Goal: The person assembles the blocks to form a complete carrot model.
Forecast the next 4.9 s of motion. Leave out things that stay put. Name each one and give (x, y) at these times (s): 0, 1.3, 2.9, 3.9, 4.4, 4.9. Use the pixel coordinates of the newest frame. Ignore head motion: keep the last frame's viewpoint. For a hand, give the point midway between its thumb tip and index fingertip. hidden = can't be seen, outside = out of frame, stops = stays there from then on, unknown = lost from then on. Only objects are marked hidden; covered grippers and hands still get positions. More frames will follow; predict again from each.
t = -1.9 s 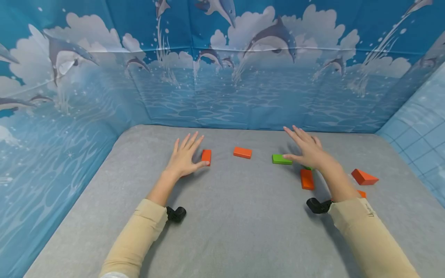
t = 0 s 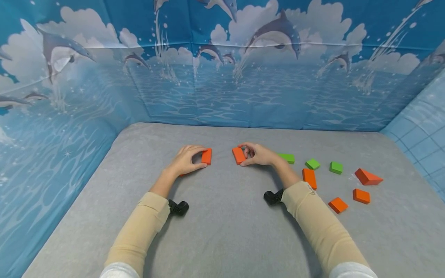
red-orange rectangular block: (207, 157) (207, 157) (251, 171) stops
red-orange rectangular block: (239, 155) (263, 170) stops
orange rectangular block: hidden hidden (181, 166) (181, 165) (185, 165) (225, 164)
left hand: (214, 157) (214, 158) (258, 172) (192, 163) (194, 164) (233, 165)
right hand: (246, 155) (270, 171) stops

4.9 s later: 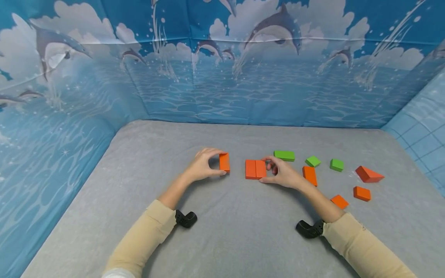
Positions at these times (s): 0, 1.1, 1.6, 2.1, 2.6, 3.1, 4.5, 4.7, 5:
orange rectangular block: (225, 162) (241, 169) (241, 169) (241, 170) (241, 169) hidden (240, 169) stops
small orange square block: (339, 202) (339, 202) (339, 202) (339, 202) (339, 202) (339, 203) (268, 181) (257, 181) (247, 181)
left hand: (232, 163) (249, 169) (248, 165) stops

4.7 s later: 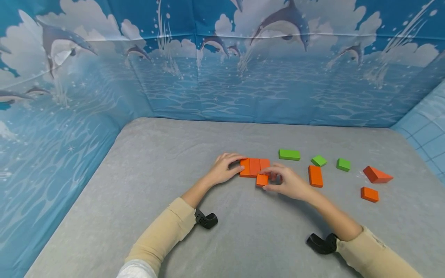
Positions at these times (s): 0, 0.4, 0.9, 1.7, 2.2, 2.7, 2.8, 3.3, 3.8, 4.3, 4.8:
small orange square block: (262, 180) (252, 180) stops
small orange square block: (369, 195) (369, 195) (369, 195) (369, 195) (369, 195) (370, 194) (370, 194) (363, 193) (359, 190) (285, 177) (263, 181)
right hand: (269, 182) (257, 181) (256, 182) (276, 175) (351, 182) (370, 194) (369, 194) (365, 193) (365, 191) (292, 178) (269, 182)

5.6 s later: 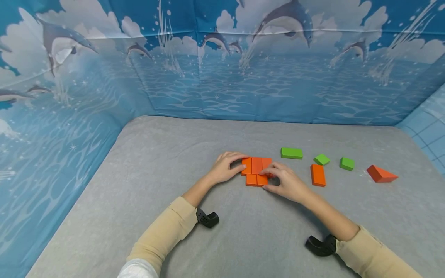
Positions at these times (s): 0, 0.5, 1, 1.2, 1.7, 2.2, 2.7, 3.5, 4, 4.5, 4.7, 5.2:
orange rectangular block: (318, 175) (318, 175) (318, 175) (317, 175) (309, 177) (305, 177) (266, 187) (257, 190) stops
right hand: (268, 181) (297, 166) (327, 169) (325, 171) (322, 176) (318, 178) (279, 189) (270, 192) (270, 193) (271, 192) (285, 179) (365, 163)

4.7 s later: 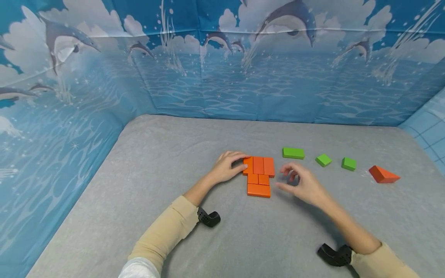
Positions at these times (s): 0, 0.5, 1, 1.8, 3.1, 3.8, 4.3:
orange triangular block: (383, 175) (383, 175) (383, 174) (309, 168) (258, 198) stops
right hand: (286, 179) (367, 163) (388, 174) (315, 171) (263, 200) stops

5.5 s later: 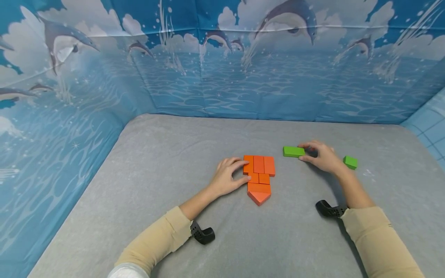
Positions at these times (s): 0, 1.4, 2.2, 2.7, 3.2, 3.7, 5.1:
long green block: (293, 151) (258, 151) stops
small green square block: (324, 159) (324, 159) (324, 159) (324, 159) (324, 158) (304, 147) (270, 146)
right hand: (306, 152) (270, 149) (273, 147) (322, 146) (330, 157) (309, 147) (303, 138)

